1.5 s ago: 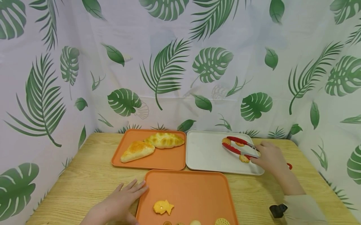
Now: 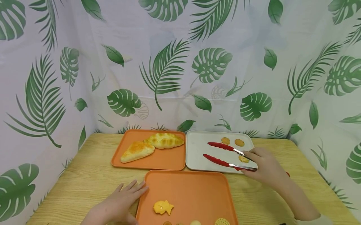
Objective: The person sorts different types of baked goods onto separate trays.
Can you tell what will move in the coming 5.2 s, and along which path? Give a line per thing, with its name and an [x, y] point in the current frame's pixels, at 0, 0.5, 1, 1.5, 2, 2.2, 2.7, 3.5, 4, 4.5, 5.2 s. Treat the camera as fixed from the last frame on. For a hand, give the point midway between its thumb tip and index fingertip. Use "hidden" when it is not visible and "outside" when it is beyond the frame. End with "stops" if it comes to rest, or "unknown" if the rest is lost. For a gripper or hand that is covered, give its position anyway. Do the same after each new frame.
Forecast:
red and steel tongs: [243, 161] [221, 175] [204, 191] [196, 197] [195, 200] [196, 199] [201, 197] [206, 195] [217, 182] [237, 168] [252, 163]
fish-shaped cookie: [163, 207] [163, 207] [163, 207] [163, 207] [164, 207] [166, 206] [171, 203] [175, 199] [186, 182] [207, 163] [226, 154]
right hand: [243, 158] [223, 171] [207, 185] [200, 191] [199, 194] [199, 192] [204, 191] [209, 190] [219, 178] [237, 165] [251, 161]

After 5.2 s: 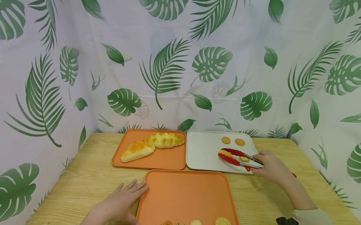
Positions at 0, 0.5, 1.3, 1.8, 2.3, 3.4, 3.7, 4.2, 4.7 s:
red and steel tongs: [253, 162] [255, 162] [255, 167] [258, 186] [264, 210] [263, 211] [260, 197] [251, 174] [242, 159]
round waffle-patterned cracker: [223, 222] [223, 222] [223, 222] [223, 222] [223, 222] [222, 217] [219, 198] [212, 172] [208, 156]
right hand: [251, 160] [254, 161] [254, 165] [257, 180] [261, 200] [259, 202] [259, 190] [251, 171] [244, 157]

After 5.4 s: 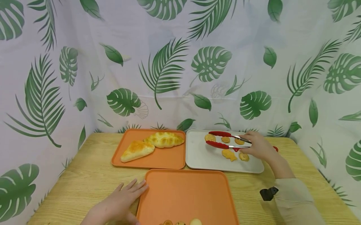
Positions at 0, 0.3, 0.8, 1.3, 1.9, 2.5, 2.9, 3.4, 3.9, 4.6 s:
red and steel tongs: [238, 142] [236, 142] [234, 141] [234, 143] [238, 158] [240, 193] [238, 207] [233, 210] [231, 210] [236, 190]
pale round cookie: [196, 223] [196, 223] [196, 223] [196, 223] [196, 223] [196, 223] [196, 223] [196, 223] [196, 222] [198, 197]
right hand: [240, 141] [238, 140] [236, 140] [236, 141] [240, 156] [240, 185] [237, 198] [233, 202] [232, 201] [237, 183]

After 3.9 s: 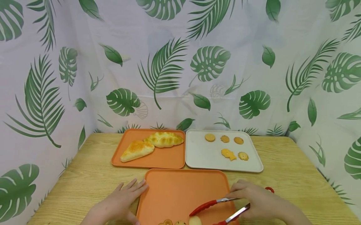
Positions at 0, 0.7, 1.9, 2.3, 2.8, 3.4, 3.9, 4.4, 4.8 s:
red and steel tongs: [230, 209] [235, 189] [243, 157] [243, 155] [242, 156] [243, 157] [236, 170] [229, 193] [225, 203]
pale round cookie: [195, 221] [198, 196] [210, 152] [212, 149] [212, 151] stops
right hand: [232, 200] [236, 182] [244, 155] [243, 153] [242, 153] [242, 155] [237, 166] [230, 186] [227, 195]

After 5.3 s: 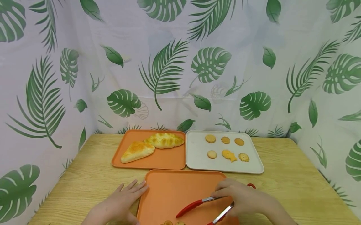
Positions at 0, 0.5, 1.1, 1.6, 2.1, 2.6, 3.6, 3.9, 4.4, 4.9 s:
red and steel tongs: [217, 207] [217, 207] [222, 200] [229, 189] [235, 178] [238, 169] [229, 148] [227, 145] [223, 142] [224, 145]
round speckled cookie: [180, 224] [182, 220] [185, 215] [190, 199] [195, 181] [198, 168] [199, 142] [198, 141] stops
right hand: [219, 199] [219, 199] [225, 192] [231, 182] [237, 173] [239, 165] [231, 145] [228, 142] [224, 140] [225, 143]

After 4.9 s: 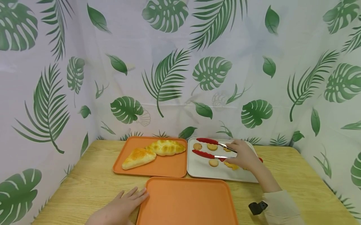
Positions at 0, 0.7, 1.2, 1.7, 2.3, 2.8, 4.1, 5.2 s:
red and steel tongs: [226, 152] [226, 180] [215, 204] [206, 211] [196, 213] [198, 212] [222, 169] [226, 167]
pretzel-shaped cookie: hidden hidden hidden hidden hidden hidden [188, 170] [197, 163]
right hand: [227, 150] [228, 175] [218, 196] [208, 202] [201, 204] [203, 204] [225, 165] [228, 162]

